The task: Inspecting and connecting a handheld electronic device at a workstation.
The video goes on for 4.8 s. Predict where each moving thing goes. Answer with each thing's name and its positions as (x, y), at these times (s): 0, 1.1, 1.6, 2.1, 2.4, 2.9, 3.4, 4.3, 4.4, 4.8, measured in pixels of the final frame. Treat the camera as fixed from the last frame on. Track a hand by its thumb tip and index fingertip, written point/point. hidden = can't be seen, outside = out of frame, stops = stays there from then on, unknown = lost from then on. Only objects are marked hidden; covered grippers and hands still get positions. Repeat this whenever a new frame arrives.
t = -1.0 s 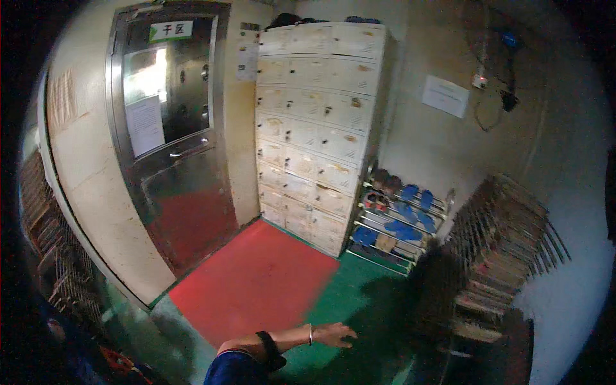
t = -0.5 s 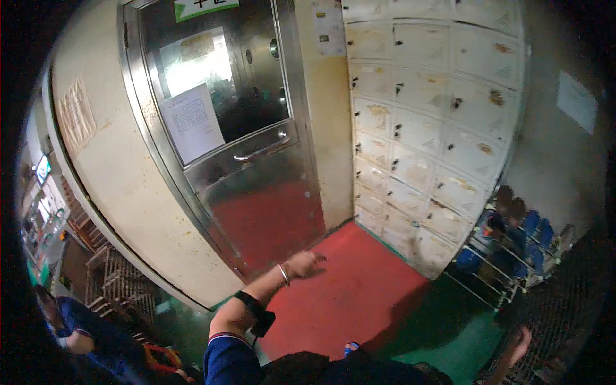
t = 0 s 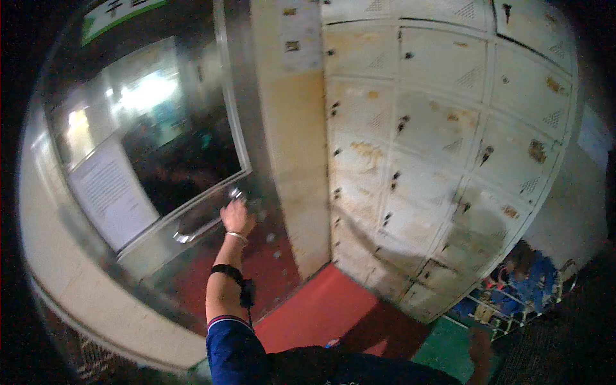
steel door with window, sign and paper notice: (183, 204) (166, 363) (141, 364) (122, 322) hidden hidden hidden hidden hidden hidden
left hand: (253, 214)/(245, 203) outside outside (131, 313)/(115, 312) (135, 226)/(130, 223) (145, 164)/(142, 156) (144, 158)/(141, 151) unknown
right hand: (476, 341)/(480, 334) (364, 278)/(357, 280) (252, 276)/(247, 279) (193, 226)/(188, 225) (177, 183)/(173, 177) unknown

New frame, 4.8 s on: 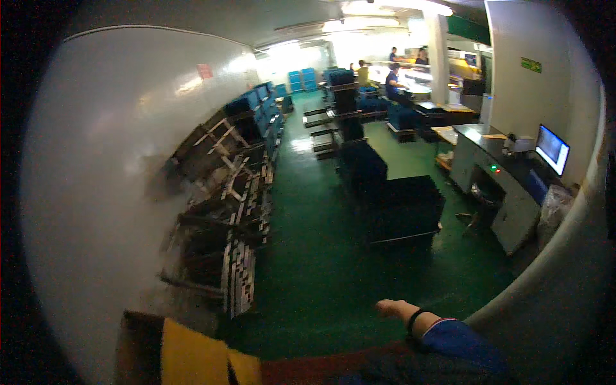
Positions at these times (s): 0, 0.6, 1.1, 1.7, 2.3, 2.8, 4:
left hand: outside (366, 216)/(368, 211) (467, 220)/(471, 222) (543, 241)/(546, 246) (573, 291)/(572, 298) unknown
right hand: (381, 316)/(376, 309) (463, 282)/(466, 279) (490, 289)/(494, 288) (513, 338)/(512, 343) (534, 357)/(532, 362) unknown

